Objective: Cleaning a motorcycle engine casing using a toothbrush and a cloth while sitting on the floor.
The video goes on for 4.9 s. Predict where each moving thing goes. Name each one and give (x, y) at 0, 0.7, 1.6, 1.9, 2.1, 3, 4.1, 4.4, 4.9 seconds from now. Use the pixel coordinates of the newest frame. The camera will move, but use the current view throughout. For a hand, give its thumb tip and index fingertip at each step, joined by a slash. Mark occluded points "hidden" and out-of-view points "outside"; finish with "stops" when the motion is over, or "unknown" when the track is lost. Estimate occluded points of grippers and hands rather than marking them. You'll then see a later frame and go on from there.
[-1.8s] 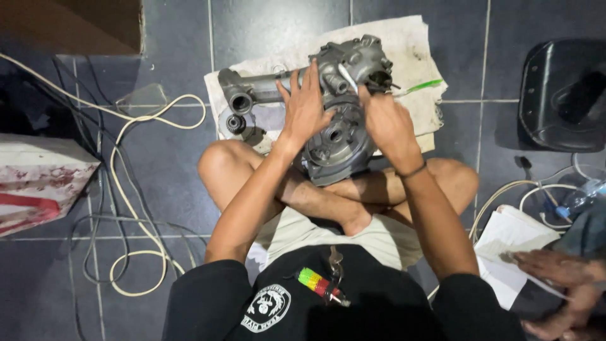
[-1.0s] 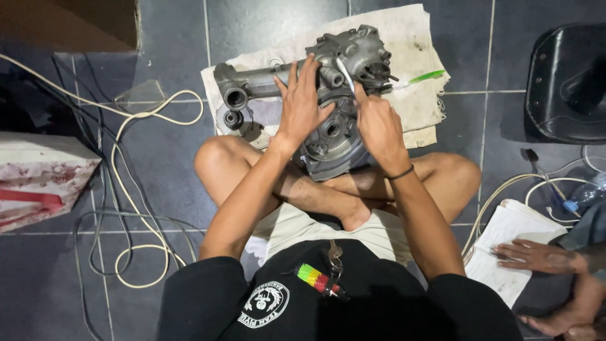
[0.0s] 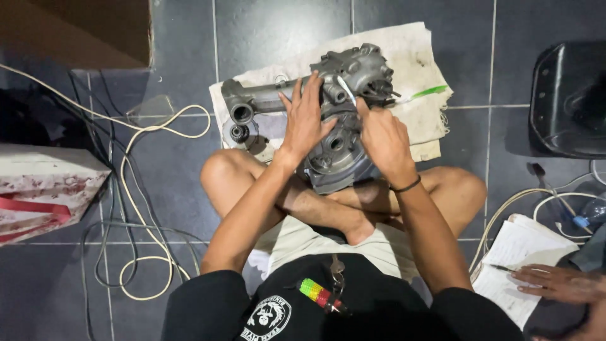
white and blue toothbrush: (351, 97) (350, 79) (366, 100) (352, 104) (360, 94) (351, 83) (383, 107) (409, 109) (371, 75)
left hand: (335, 123)/(322, 79) (334, 117)/(312, 80) (333, 115)/(312, 79) (334, 118)/(314, 80) (334, 118)/(315, 80) (333, 118)/(315, 80) (333, 122)/(322, 69) stops
right hand: (369, 118)/(358, 104) (370, 81)/(370, 97) (382, 104)/(389, 110) (365, 132)/(360, 103) (369, 127)/(366, 99) (361, 114)/(361, 89) (389, 126)/(386, 110) (413, 119)/(412, 99) (388, 106)/(373, 80)

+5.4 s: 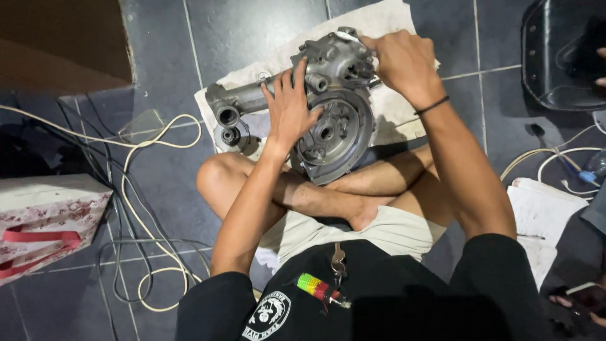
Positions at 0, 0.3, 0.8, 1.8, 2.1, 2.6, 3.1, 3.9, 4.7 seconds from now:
white and blue toothbrush: (356, 37) (352, 41) (344, 48) (333, 66) (319, 60) (322, 62) (319, 58) (317, 58) (331, 67)
right hand: (388, 56)/(365, 38) (371, 57)/(364, 54) (370, 71)/(356, 59) (356, 90)/(343, 65) (336, 81)/(328, 75) (339, 67)/(340, 73) (332, 68)/(339, 75) (335, 65)/(330, 65) (346, 102)/(339, 74)

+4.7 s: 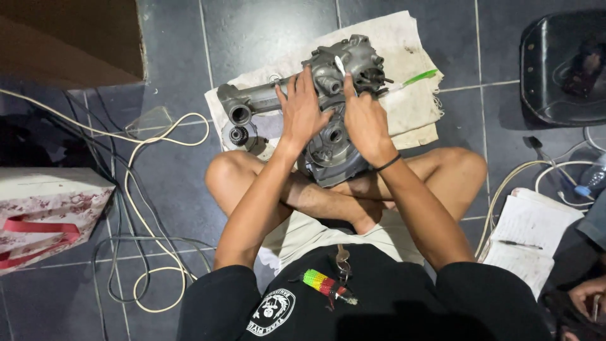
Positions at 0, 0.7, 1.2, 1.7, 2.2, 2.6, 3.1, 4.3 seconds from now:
white and blue toothbrush: (343, 71) (345, 73) (345, 67) (345, 83) (341, 72) (340, 68) (344, 95) (351, 73)
right hand: (356, 106)/(350, 79) (353, 102)/(355, 74) (354, 104)/(356, 70) (354, 116)/(348, 89) (348, 101)/(349, 74) (346, 101)/(349, 71) (349, 130)/(353, 98) (345, 103)/(356, 75)

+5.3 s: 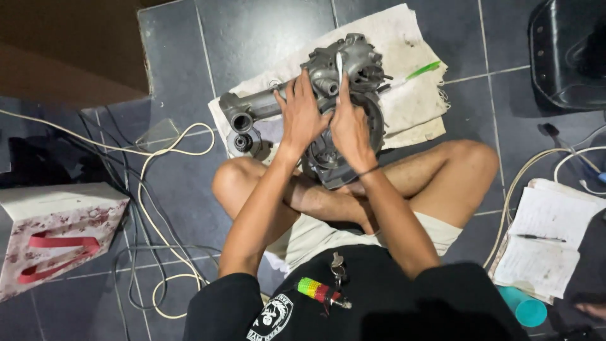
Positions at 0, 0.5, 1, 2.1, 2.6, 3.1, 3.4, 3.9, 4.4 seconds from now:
right hand: (340, 103)/(344, 75) (344, 104)/(346, 81) (344, 103)/(348, 78) (340, 116)/(348, 89) (333, 110)/(344, 71) (345, 104)/(348, 73) (345, 99)/(351, 70) (344, 107)/(347, 78) (346, 103)/(349, 75)

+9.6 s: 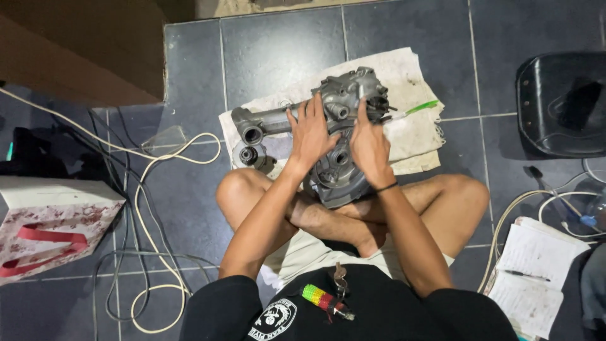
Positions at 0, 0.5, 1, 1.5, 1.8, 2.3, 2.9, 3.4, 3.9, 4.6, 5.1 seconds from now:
white and blue toothbrush: (361, 95) (352, 100) (348, 95) (366, 86) (355, 81) (356, 84) (354, 81) hidden hidden (344, 81) hidden
right hand: (358, 124)/(360, 101) (351, 130)/(353, 106) (351, 122)/(352, 97) (374, 102)/(367, 96) (371, 87)/(364, 87) (373, 85)/(371, 90) (370, 81)/(372, 84) (359, 79)/(381, 86) (347, 79)/(351, 81) (362, 78)/(369, 88) (354, 76)/(367, 80)

